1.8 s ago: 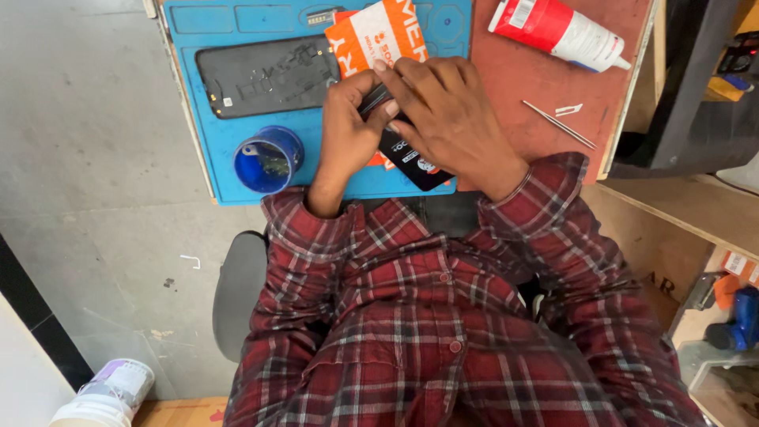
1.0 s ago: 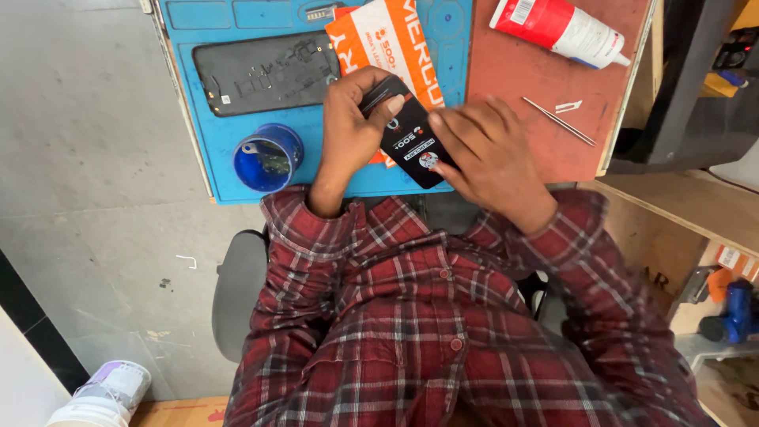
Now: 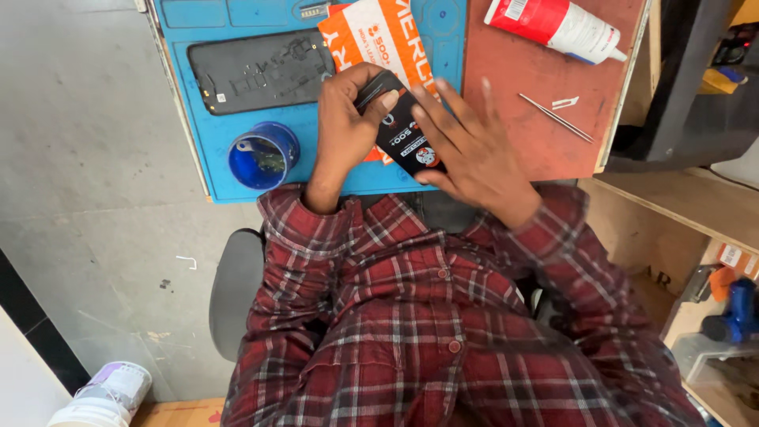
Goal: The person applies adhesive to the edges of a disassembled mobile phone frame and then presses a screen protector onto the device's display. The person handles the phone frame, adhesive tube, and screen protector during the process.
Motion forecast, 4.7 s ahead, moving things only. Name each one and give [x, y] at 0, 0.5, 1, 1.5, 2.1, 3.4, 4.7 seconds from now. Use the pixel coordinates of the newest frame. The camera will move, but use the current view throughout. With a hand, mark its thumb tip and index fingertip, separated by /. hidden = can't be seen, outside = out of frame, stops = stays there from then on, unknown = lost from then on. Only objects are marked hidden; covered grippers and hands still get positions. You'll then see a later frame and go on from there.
black phone frame with display: [401, 127] [406, 129] [402, 130] [405, 130] [404, 130] [399, 135] [457, 165]
left hand: [394, 94]/[392, 90] [393, 95]/[392, 91] [393, 96]/[391, 88] [396, 94]/[390, 89] [396, 97]/[392, 91] [394, 106]/[392, 102] [456, 181]/[448, 138]
right hand: [414, 177]/[421, 108] [452, 199]/[458, 149] [409, 156]/[411, 90] [396, 134]/[396, 63] [412, 163]/[419, 95] [400, 161]/[407, 95] [482, 169]/[494, 152]

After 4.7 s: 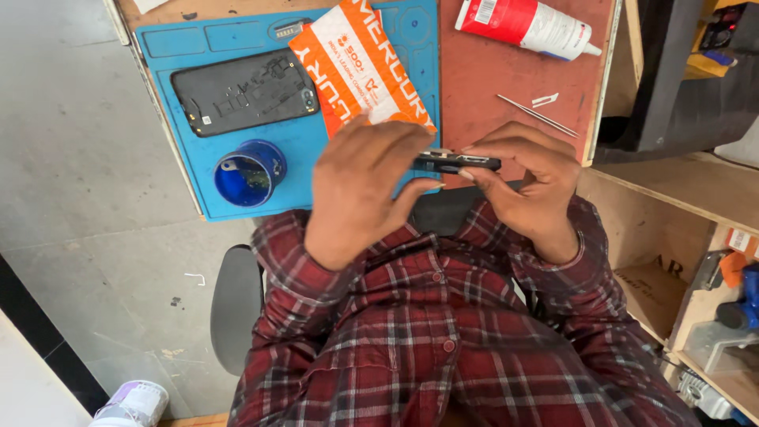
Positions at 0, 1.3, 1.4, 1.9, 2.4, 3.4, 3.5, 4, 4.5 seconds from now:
black phone frame with display: [436, 163] [445, 179] [445, 180] [444, 173] [434, 163] [418, 175] [416, 172] [448, 103] [390, 85]
left hand: [436, 179]/[423, 137] [442, 172]/[441, 160] [438, 171]/[440, 158] [434, 178]/[427, 168] [431, 166]/[406, 152] [412, 146]/[404, 134] [410, 142]/[402, 131] [388, 141]/[349, 95] [362, 173]/[344, 112]
right hand: [464, 165]/[472, 148] [457, 179]/[466, 153] [464, 175]/[462, 154] [542, 136]/[536, 130] [445, 173]/[450, 153] [437, 182]/[437, 159] [436, 182]/[437, 150] [454, 126]/[475, 97] [368, 131]/[372, 90]

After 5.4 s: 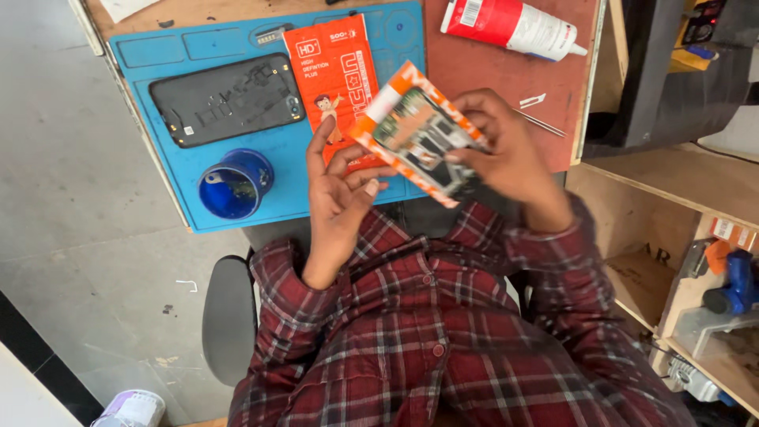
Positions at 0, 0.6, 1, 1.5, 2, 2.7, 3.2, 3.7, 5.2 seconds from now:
black phone frame with display: [427, 140] [480, 128] stops
orange and white Mercury pouch: [417, 135] [473, 125] [475, 123] [478, 123] [476, 123] [474, 130] [472, 129] [470, 125] [480, 127]
left hand: [374, 182]/[332, 121] [438, 176]/[450, 131] [432, 169]/[450, 128] [432, 172]/[450, 128] [431, 172]/[448, 131] [426, 174]/[449, 131] [432, 175]/[453, 137] [463, 166]/[453, 147] [444, 171]/[453, 133]
right hand: [446, 155]/[452, 111] [484, 149]/[489, 121] [470, 145]/[475, 136] [474, 153]/[464, 138] [480, 159]/[463, 138] [470, 154]/[466, 145] [469, 128]/[473, 127] [467, 128]/[476, 129] [492, 156]/[470, 139]

